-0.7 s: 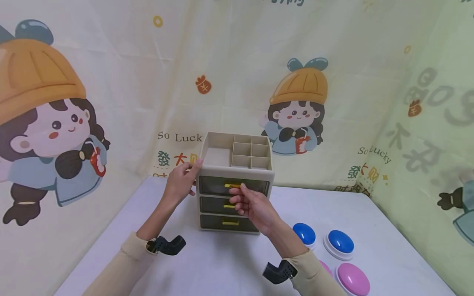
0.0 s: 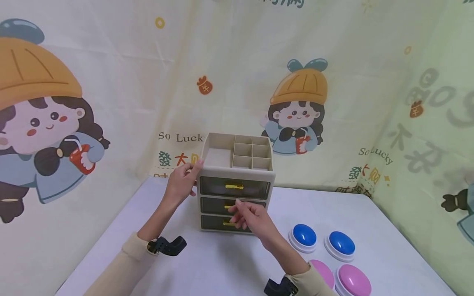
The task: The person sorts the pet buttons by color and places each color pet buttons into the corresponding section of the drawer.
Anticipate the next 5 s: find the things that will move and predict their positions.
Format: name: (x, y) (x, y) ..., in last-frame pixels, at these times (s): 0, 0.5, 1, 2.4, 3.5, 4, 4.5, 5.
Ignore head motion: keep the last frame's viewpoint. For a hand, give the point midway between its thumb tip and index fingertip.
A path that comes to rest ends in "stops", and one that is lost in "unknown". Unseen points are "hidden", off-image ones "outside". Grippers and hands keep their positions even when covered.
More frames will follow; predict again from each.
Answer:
translucent gray drawer with yellow handle: (228, 206) (230, 207) (231, 207) (231, 223) (228, 231) stops
right hand: (232, 210) (232, 217) (234, 213) (233, 235) (223, 269) (226, 282) (244, 282) (254, 279)

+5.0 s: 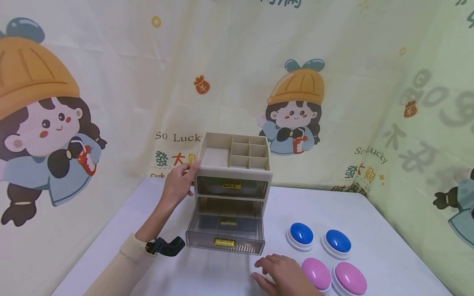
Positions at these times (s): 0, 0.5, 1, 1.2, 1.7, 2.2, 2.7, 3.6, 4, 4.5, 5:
blue pet button with white base: (300, 236) (300, 236) (300, 236) (300, 236) (300, 236) (300, 236) (300, 236) (300, 236) (298, 229) (296, 228) (289, 231)
right hand: (253, 279) (275, 254) (288, 238) (294, 228) (298, 221) (303, 222) (302, 227) (299, 233) (300, 227) (298, 225) (291, 228)

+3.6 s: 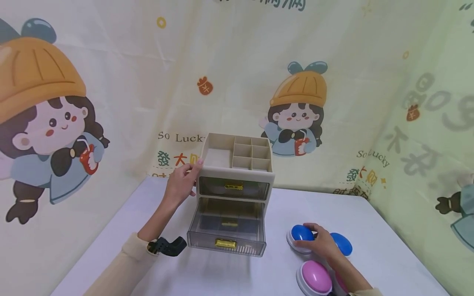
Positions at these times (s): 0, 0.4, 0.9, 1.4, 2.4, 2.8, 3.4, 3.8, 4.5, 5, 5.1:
blue pet button with white base: (301, 238) (299, 231) (297, 230) (290, 233) (271, 226) (261, 217) (247, 215) (240, 214) (223, 215) (215, 218) (215, 218)
right hand: (300, 235) (301, 229) (299, 227) (291, 230) (273, 222) (263, 214) (247, 210) (239, 211) (222, 212) (213, 215) (212, 216)

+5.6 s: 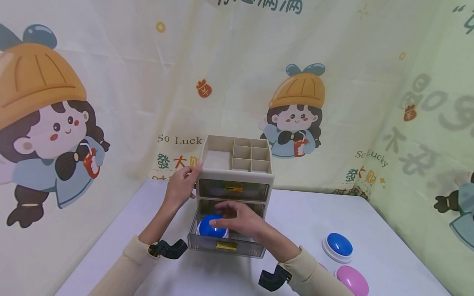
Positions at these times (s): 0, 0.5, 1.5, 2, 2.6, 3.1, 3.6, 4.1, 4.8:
right hand: (212, 217) (217, 208) (243, 205) (252, 208) (265, 212) (280, 210) (292, 217) (303, 225) (312, 231)

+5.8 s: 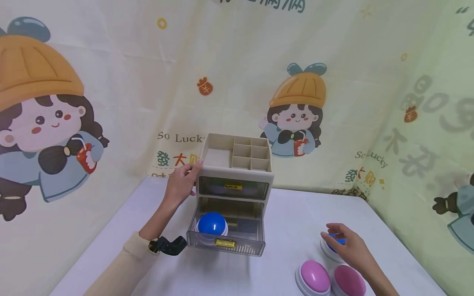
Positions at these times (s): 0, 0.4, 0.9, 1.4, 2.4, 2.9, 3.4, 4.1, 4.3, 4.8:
blue pet button with white base: (335, 243) (335, 243) (335, 243) (335, 243) (336, 245) (336, 240) (329, 236) (314, 233) (307, 231) (300, 230)
right hand: (326, 233) (332, 237) (337, 239) (339, 241) (337, 242) (341, 236) (331, 234) (314, 229) (308, 228) (299, 224)

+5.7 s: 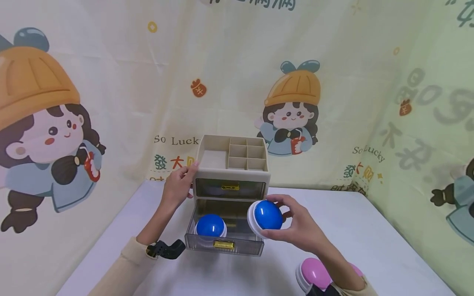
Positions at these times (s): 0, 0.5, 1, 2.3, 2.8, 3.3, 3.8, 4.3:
blue pet button with white base: (265, 218) (252, 216) (245, 218) (242, 228) stops
right hand: (264, 217) (250, 214) (243, 215) (249, 213) (253, 216) (242, 247) (225, 270) (224, 270)

